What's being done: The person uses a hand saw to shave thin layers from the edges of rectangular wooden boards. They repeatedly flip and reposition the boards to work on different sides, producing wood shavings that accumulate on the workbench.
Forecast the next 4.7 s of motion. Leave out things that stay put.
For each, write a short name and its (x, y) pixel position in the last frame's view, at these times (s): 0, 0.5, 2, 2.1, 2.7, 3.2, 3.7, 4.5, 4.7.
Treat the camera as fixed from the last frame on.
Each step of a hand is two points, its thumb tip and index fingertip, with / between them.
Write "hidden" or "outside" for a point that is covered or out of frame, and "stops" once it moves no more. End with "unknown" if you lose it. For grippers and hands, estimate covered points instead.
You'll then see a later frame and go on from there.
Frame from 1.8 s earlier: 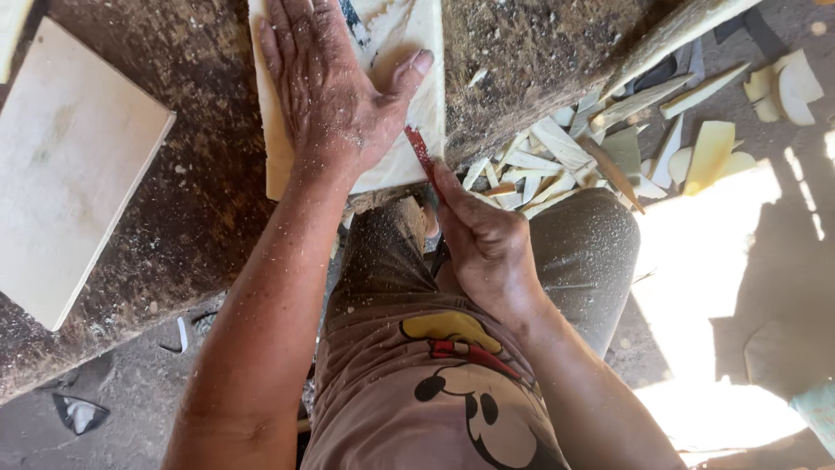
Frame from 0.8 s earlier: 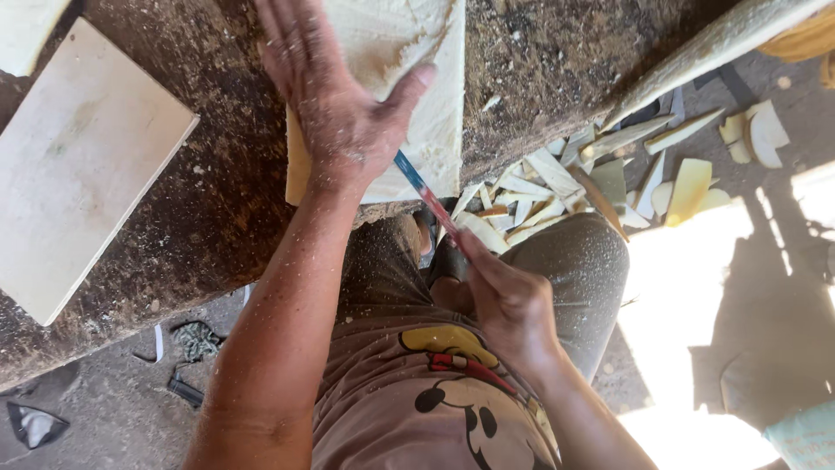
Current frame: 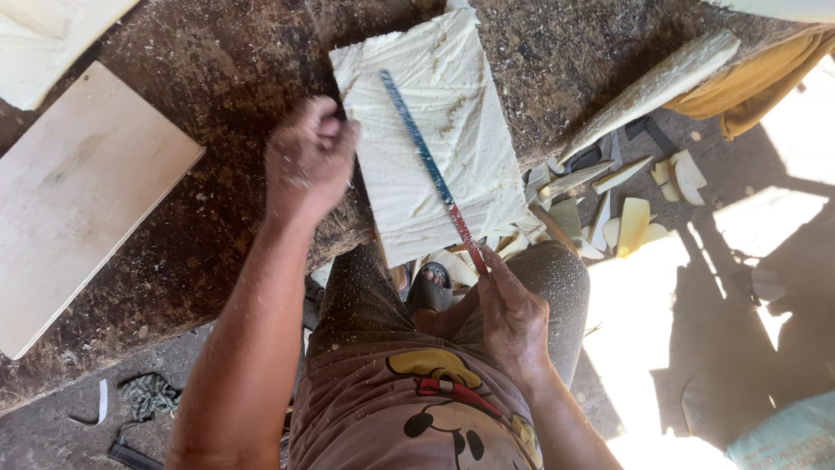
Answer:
blue and red saw blade: (432, 170) (478, 157) (541, 150) (536, 153) (511, 110) (492, 102) (451, 96) (421, 69) (438, 111)
rough cream rectangular slab: (428, 134) (452, 132) (408, 100) (401, 95) (370, 128) (339, 106) (349, 105) (308, 114) (309, 113)
left hand: (351, 132)/(333, 114) (422, 148)/(381, 121) (409, 185)/(394, 118) (401, 171)/(391, 110) (443, 134)/(422, 67) (405, 157)/(427, 111) (430, 163)/(399, 63) (427, 162)/(376, 57) (428, 162)/(378, 56)
right hand: (485, 282)/(487, 251) (513, 272)/(515, 247) (550, 265)/(550, 241) (549, 269)/(557, 231) (519, 228)/(527, 193) (512, 230)/(521, 190) (486, 226)/(494, 179) (468, 210)/(460, 169) (479, 227)/(474, 179)

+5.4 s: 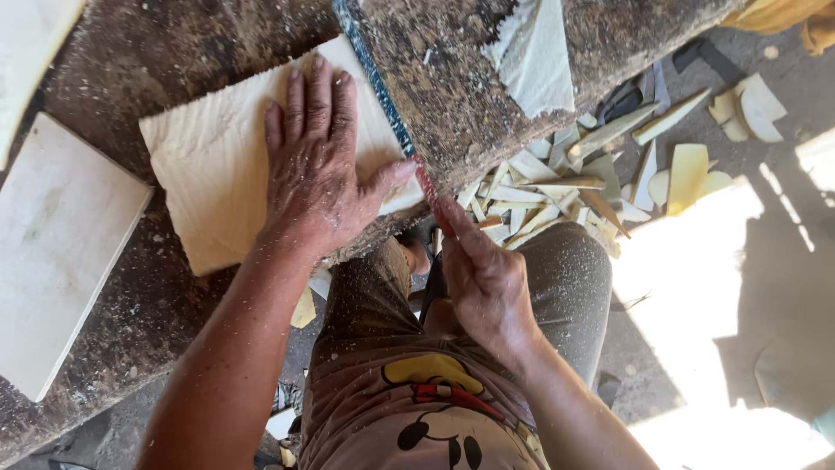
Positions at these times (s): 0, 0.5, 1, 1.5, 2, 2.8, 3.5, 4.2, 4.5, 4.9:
blue and red saw blade: (388, 107) (393, 103) (416, 160) (413, 155) (397, 126) (398, 131) (391, 155) (388, 126) (383, 119) (379, 131)
left hand: (410, 164)/(336, 65) (417, 170)/(349, 63) (414, 163)/(343, 65) (414, 158)/(338, 67) (414, 159)/(340, 66) (411, 152)/(332, 65) (403, 143)/(319, 64) (378, 116)/(301, 61) (388, 139)/(309, 60) (390, 137)/(305, 62)
right hand: (453, 241)/(443, 202) (456, 239)/(439, 205) (464, 290)/(457, 248) (459, 285)/(442, 263) (460, 265)/(448, 236) (446, 257)/(428, 223) (449, 287)/(443, 249) (462, 262)/(445, 236) (452, 244)/(438, 212) (438, 256)/(433, 217)

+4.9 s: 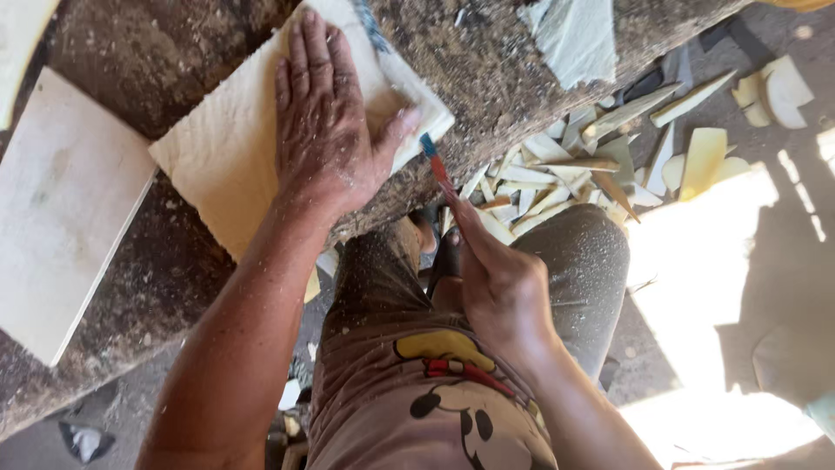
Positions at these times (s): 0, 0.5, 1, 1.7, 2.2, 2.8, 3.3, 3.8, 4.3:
blue and red saw blade: (410, 107) (404, 101) (416, 83) (414, 102) (414, 87) (411, 98) (419, 110) (396, 79) (394, 86)
rough cream rectangular slab: (300, 133) (303, 141) (319, 139) (321, 144) (329, 140) stops
left hand: (416, 115)/(331, 32) (405, 94)/(324, 30) (397, 121)/(343, 40) (399, 116)/(338, 39) (390, 95)/(330, 29) (394, 118)/(338, 43) stops
right hand: (463, 240)/(460, 200) (461, 230)/(457, 189) (463, 205)/(451, 162) (468, 229)/(466, 193) (468, 211)/(457, 185) (464, 207)/(454, 166) (481, 240)/(470, 213) (467, 201)/(452, 167) (450, 196)/(436, 154)

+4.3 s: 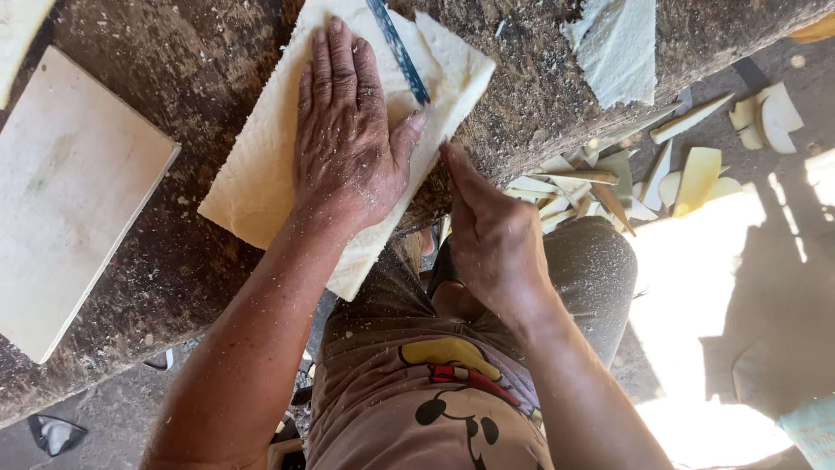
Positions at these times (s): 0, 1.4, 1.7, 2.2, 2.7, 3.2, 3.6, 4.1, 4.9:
blue and red saw blade: (416, 86) (420, 106) (400, 85) (388, 88) (387, 89) (383, 119) (425, 136) (407, 146) (387, 106)
rough cream rectangular slab: (346, 137) (356, 132) (347, 133) (349, 135) (349, 131) (348, 127) (357, 109) (355, 118) (362, 114)
left hand: (414, 112)/(351, 35) (406, 118)/(365, 28) (397, 148)/(348, 62) (402, 143)/(346, 59) (401, 137)/(340, 55) (400, 134)/(335, 50) (403, 109)/(349, 17) (405, 133)/(336, 42) (406, 126)/(331, 39)
right hand: (467, 204)/(455, 160) (487, 245)/(473, 208) (460, 223)/(445, 183) (439, 213)/(430, 161) (459, 247)/(452, 210) (446, 263)/(436, 217) (482, 269)/(467, 239) (448, 257)/(433, 220) (448, 250)/(437, 211)

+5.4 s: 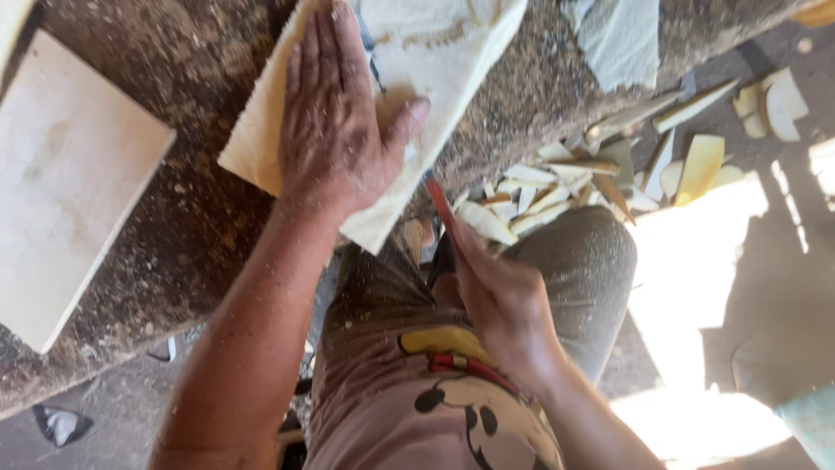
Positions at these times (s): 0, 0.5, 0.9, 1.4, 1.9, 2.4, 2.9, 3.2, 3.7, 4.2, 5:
blue and red saw blade: (404, 131) (392, 102) (434, 73) (431, 89) (445, 134) (443, 154) (437, 108) (452, 130) (455, 151) (445, 145) (508, 88)
rough cream rectangular slab: (372, 94) (378, 96) (383, 93) (382, 90) (382, 87) (383, 87) (376, 69) (385, 72) (389, 79) (379, 83) (391, 73)
left hand: (421, 105)/(336, 9) (418, 100)/(300, 12) (438, 129)/(364, 24) (435, 124)/(352, 27) (437, 121)/(354, 22) (435, 115)/(345, 23) (437, 111)/(344, 24) (441, 130)/(362, 29) (442, 126)/(354, 32) (438, 123)/(353, 38) (418, 151)/(361, 69)
right hand: (451, 238)/(440, 191) (456, 233)/(448, 191) (494, 205)/(488, 169) (486, 224)/(479, 183) (484, 251)/(478, 204) (467, 249)/(464, 203) (483, 224)/(477, 190) (495, 247)/(493, 210) (485, 234)/(476, 181) (493, 260)/(486, 223) (525, 188)/(516, 142)

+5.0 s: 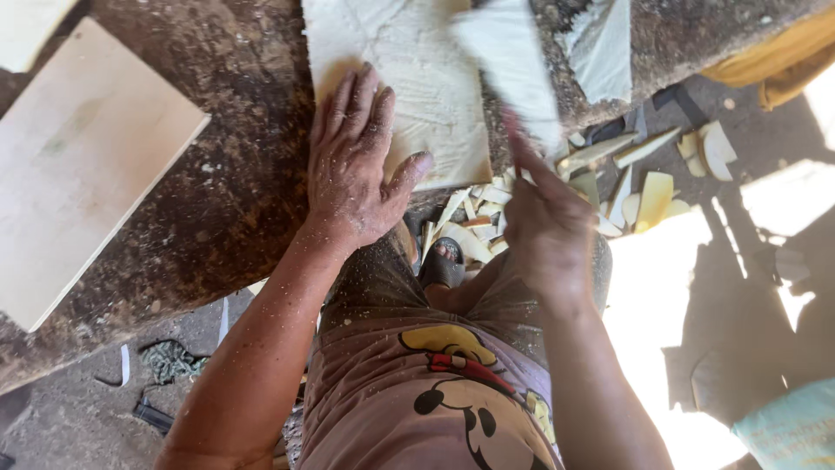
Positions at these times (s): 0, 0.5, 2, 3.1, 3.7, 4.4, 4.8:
blue and red saw blade: (502, 98) (550, 107) (514, 78) (482, 2) (485, 18) (466, 61) (513, 28)
rough cream rectangular slab: (398, 81) (390, 37) (378, 57) (368, 47) (371, 42) (369, 55) (367, 52)
thin triangular cream slice: (515, 65) (608, 46) stops
left hand: (419, 154)/(371, 77) (377, 147)/(353, 85) (419, 204)/(394, 121) (455, 103)/(433, 23) (457, 98)/(429, 21) (459, 98)/(422, 20) (466, 107)/(424, 20)
right hand: (517, 187)/(509, 146) (558, 238)/(560, 199) (537, 201)/(529, 166) (501, 143)/(498, 107) (506, 139)/(504, 104) (508, 191)/(497, 148) (519, 155)/(523, 109)

